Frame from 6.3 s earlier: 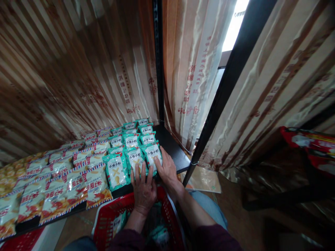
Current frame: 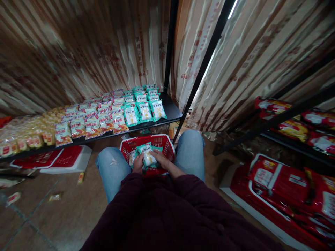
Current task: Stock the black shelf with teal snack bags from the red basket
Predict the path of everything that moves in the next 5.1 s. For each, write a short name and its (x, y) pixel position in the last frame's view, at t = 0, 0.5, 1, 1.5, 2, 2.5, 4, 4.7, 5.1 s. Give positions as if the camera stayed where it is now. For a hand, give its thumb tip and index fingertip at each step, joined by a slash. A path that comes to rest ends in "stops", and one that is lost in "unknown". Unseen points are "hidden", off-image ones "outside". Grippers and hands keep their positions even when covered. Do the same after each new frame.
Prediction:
teal snack bag: (147, 155) (147, 154) (149, 155) (148, 152) (146, 154) (144, 152) (148, 148) stops
left hand: (144, 151)/(145, 154) (144, 152)/(144, 154) (147, 154)/(142, 151) (149, 154)/(145, 150) (149, 155)/(146, 151) (143, 153)/(145, 150) (147, 153)/(146, 150) (152, 159)/(148, 154) (149, 155)/(147, 151)

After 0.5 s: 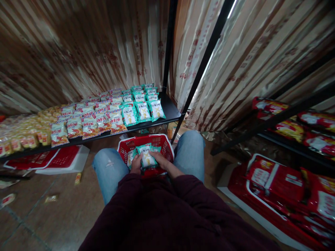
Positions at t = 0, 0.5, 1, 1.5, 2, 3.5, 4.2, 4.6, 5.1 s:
teal snack bag: (146, 155) (148, 155) (147, 152) (145, 154) (143, 152) (147, 149) (149, 149) (148, 150) (155, 138)
left hand: (143, 152)/(143, 154) (146, 154)/(141, 151) (148, 155)/(144, 150) (148, 155)/(145, 152) (142, 154)/(144, 150) (146, 153)/(145, 150) (151, 159)/(147, 154) (148, 155)/(146, 151) (155, 145)/(150, 141)

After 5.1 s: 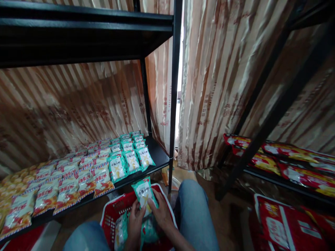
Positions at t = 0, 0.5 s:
teal snack bag: (144, 195) (153, 174)
left hand: (146, 206)/(140, 200) (153, 184)/(145, 176)

